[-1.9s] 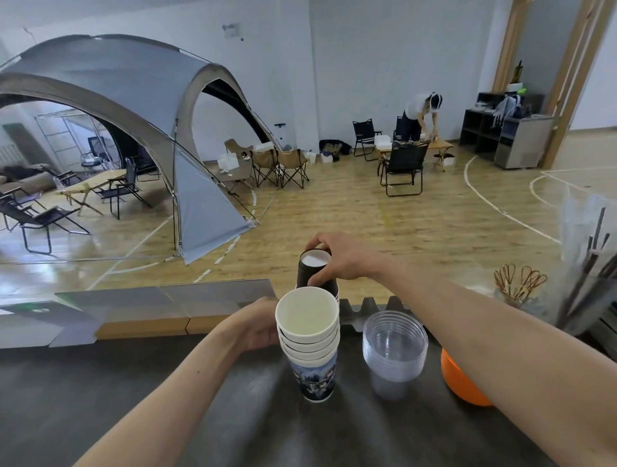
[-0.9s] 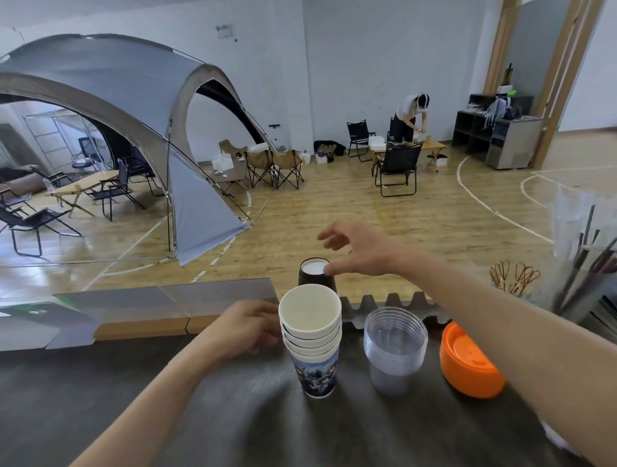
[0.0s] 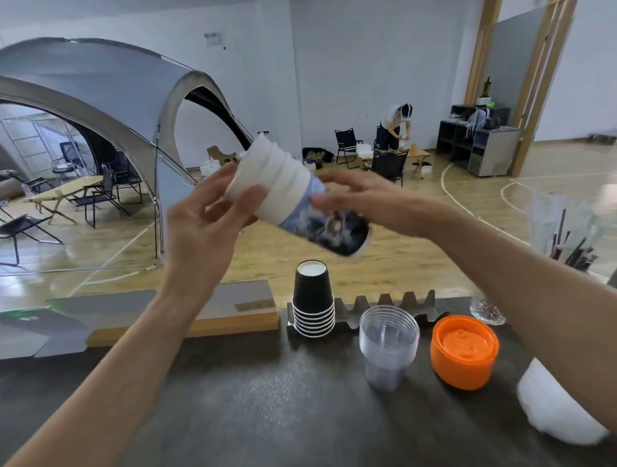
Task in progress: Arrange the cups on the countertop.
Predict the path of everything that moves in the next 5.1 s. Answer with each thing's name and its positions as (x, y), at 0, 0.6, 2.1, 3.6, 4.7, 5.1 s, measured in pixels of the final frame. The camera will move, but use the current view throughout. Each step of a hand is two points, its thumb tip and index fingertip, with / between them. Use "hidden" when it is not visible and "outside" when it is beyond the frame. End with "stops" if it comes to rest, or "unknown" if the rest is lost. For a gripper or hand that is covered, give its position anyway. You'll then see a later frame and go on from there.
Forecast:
stack of printed paper cups: (298, 199) (399, 189) (367, 281) stops
stack of clear plastic cups: (388, 347) (388, 347) (388, 347) (454, 247) (418, 292) (418, 290)
left hand: (258, 192)/(256, 171) (355, 224)/(355, 228) (344, 332)/(356, 323) (434, 272)/(443, 278) (414, 322)/(423, 324) (418, 334)/(419, 326)
right hand: (315, 204)/(307, 185) (429, 156)/(428, 156) (353, 270)/(364, 227) (452, 237)/(470, 213) (413, 289)/(416, 256) (431, 271)/(443, 243)

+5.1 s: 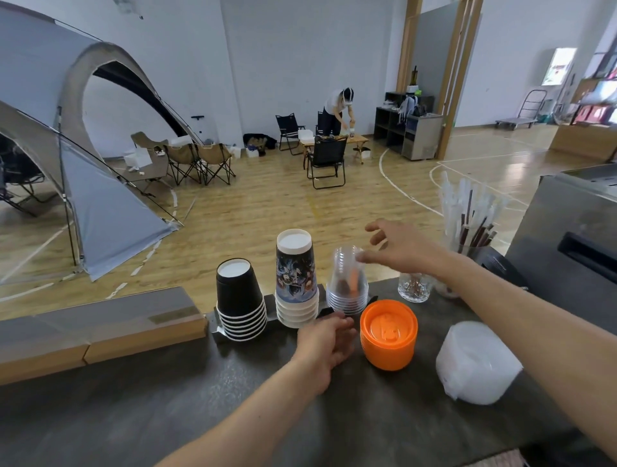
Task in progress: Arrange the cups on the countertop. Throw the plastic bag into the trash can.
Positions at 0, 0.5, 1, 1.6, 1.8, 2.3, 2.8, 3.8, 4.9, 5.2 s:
stack of orange lids: (389, 334) (381, 336) (264, 355) stops
stack of translucent white lids: (476, 363) (476, 363) (476, 363) (476, 363) (476, 363) (483, 365) (350, 340) (345, 342) stops
left hand: (346, 324)/(347, 316) (384, 384)/(375, 310) (262, 399)/(243, 336) (288, 391)/(275, 344) (400, 395)/(388, 333) (489, 406)/(458, 335) (351, 368)/(323, 324) (337, 382)/(322, 350) outside outside
right hand: (355, 259)/(366, 230) (377, 374)/(383, 314) (254, 401)/(266, 334) (326, 353)/(333, 311) (409, 347)/(417, 310) (488, 402)/(505, 339) (360, 372)/(369, 317) (372, 342)/(375, 328) outside outside

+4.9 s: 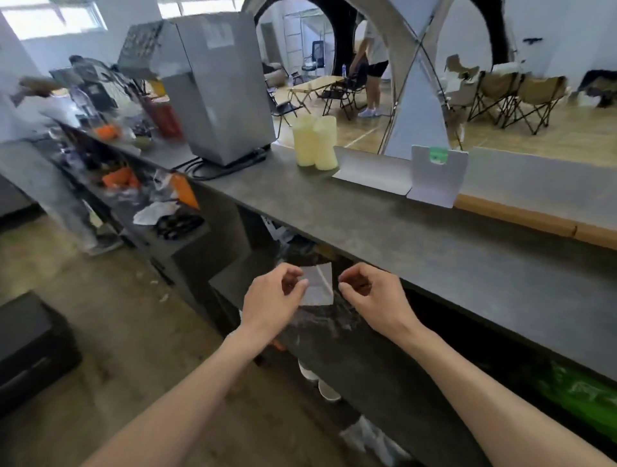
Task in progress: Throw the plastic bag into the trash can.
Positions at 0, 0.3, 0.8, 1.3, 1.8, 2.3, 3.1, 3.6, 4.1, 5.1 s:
clear plastic bag with white label: (314, 299) (314, 299) (310, 299) (294, 292) (288, 321) (282, 377) (424, 423) outside hidden hidden
left hand: (307, 280)/(303, 273) (278, 271)/(276, 271) (278, 275)/(269, 280) (251, 275)/(258, 268) (236, 302)/(239, 296) (255, 286)/(258, 288) (378, 394)/(393, 388) (588, 449)/outside unknown
right hand: (340, 285)/(340, 279) (325, 277)/(328, 272) (339, 273)/(346, 280) (327, 279)/(332, 277) (325, 312)/(326, 299) (296, 362)/(304, 343) outside/(508, 446) outside unknown

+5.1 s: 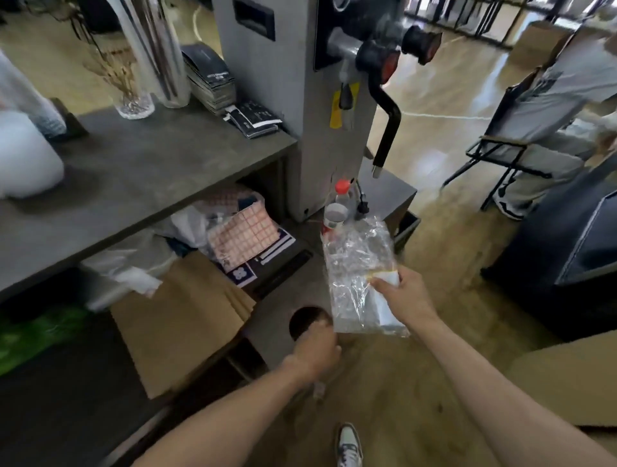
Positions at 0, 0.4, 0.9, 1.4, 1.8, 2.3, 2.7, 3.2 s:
clear plastic bag with white label: (362, 276) (359, 272) (330, 303) (304, 333) (306, 342) (298, 340) (316, 332) (306, 320)
cardboard trash box: hidden (286, 349) (312, 379) (308, 378) (304, 380) (309, 377) (309, 375) (308, 358)
left hand: (334, 345)/(330, 331) (323, 340)/(309, 330) (355, 387)/(340, 366) (354, 431)/(351, 404) (341, 443)/(341, 408) (342, 431)/(341, 397) (341, 433)/(340, 383) (327, 415)/(325, 385)
right hand: (372, 277)/(374, 277) (366, 274)/(366, 270) (342, 300)/(342, 296) (323, 330)/(316, 309) (327, 333)/(332, 327) (311, 346)/(302, 329) (311, 359)/(304, 340) (349, 359)/(327, 350)

